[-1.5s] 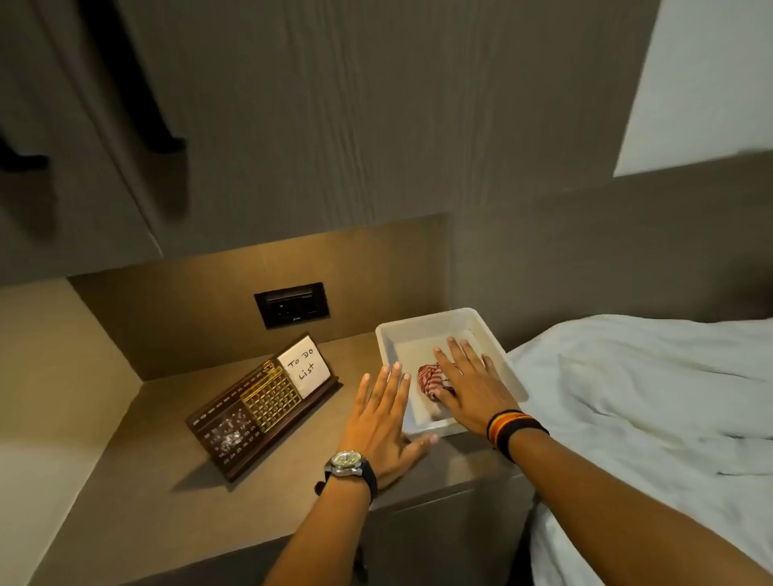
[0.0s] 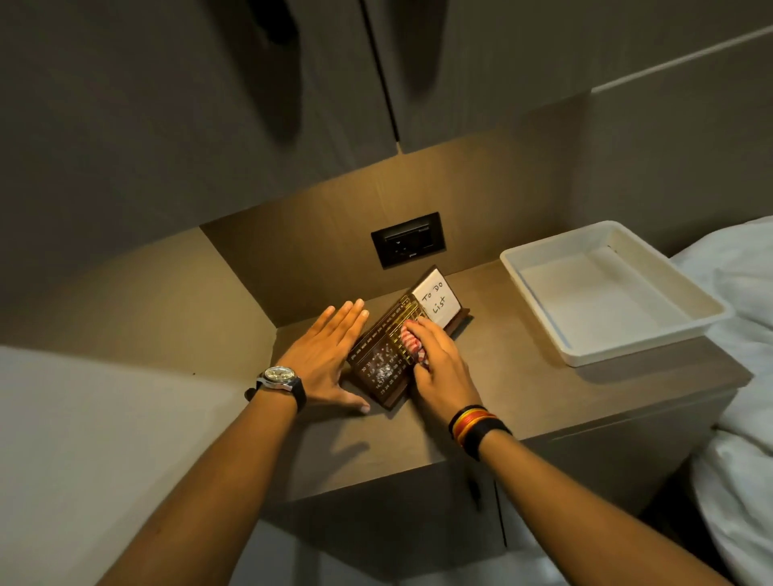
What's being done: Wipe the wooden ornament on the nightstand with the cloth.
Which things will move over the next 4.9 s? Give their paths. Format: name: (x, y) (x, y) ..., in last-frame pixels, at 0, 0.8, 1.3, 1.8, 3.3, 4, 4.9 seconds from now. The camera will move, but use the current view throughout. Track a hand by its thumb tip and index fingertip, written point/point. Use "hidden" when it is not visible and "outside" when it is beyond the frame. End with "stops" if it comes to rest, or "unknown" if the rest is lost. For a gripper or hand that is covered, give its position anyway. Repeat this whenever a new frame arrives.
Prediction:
red and white striped cloth: (414, 344) (374, 379) (386, 368) (393, 353) (402, 350) (411, 368) (439, 320)
wooden calendar ornament with to-do note: (405, 337) (408, 332) (413, 329) (417, 321) (425, 322) (428, 325) (431, 332)
left hand: (374, 406)/(365, 308) (375, 388)/(378, 306) (386, 391)/(380, 309) (396, 388)/(384, 310) (417, 393)/(391, 310) (417, 388)/(394, 308) (427, 394)/(399, 306)
right hand: (422, 365)/(409, 323) (377, 403)/(376, 357) (392, 392)/(392, 345) (398, 380)/(393, 332) (409, 370)/(398, 329) (416, 400)/(409, 355) (446, 340)/(438, 306)

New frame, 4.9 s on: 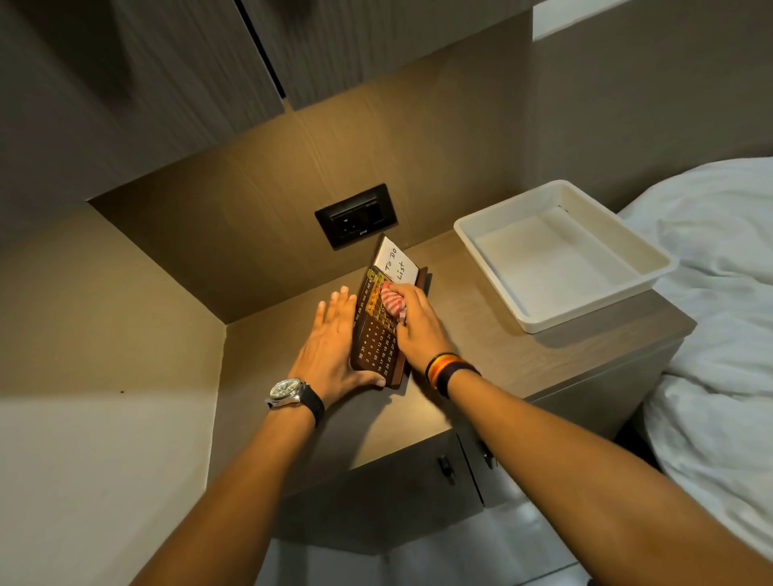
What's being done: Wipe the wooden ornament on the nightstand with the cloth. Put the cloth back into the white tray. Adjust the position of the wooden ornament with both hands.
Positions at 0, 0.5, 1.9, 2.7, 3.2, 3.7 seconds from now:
red and white striped cloth: (394, 301) (389, 308) (542, 271) (551, 266) stops
left hand: (388, 379)/(350, 291) (389, 378)/(351, 291) (573, 340)/(508, 266) (413, 337)/(356, 361) (310, 329)/(312, 335) (290, 320)/(319, 321)
right hand: (404, 320)/(392, 286) (396, 336)/(386, 302) (537, 297)/(531, 248) (400, 258)/(403, 239) (422, 271)/(420, 263) (435, 298)/(436, 279)

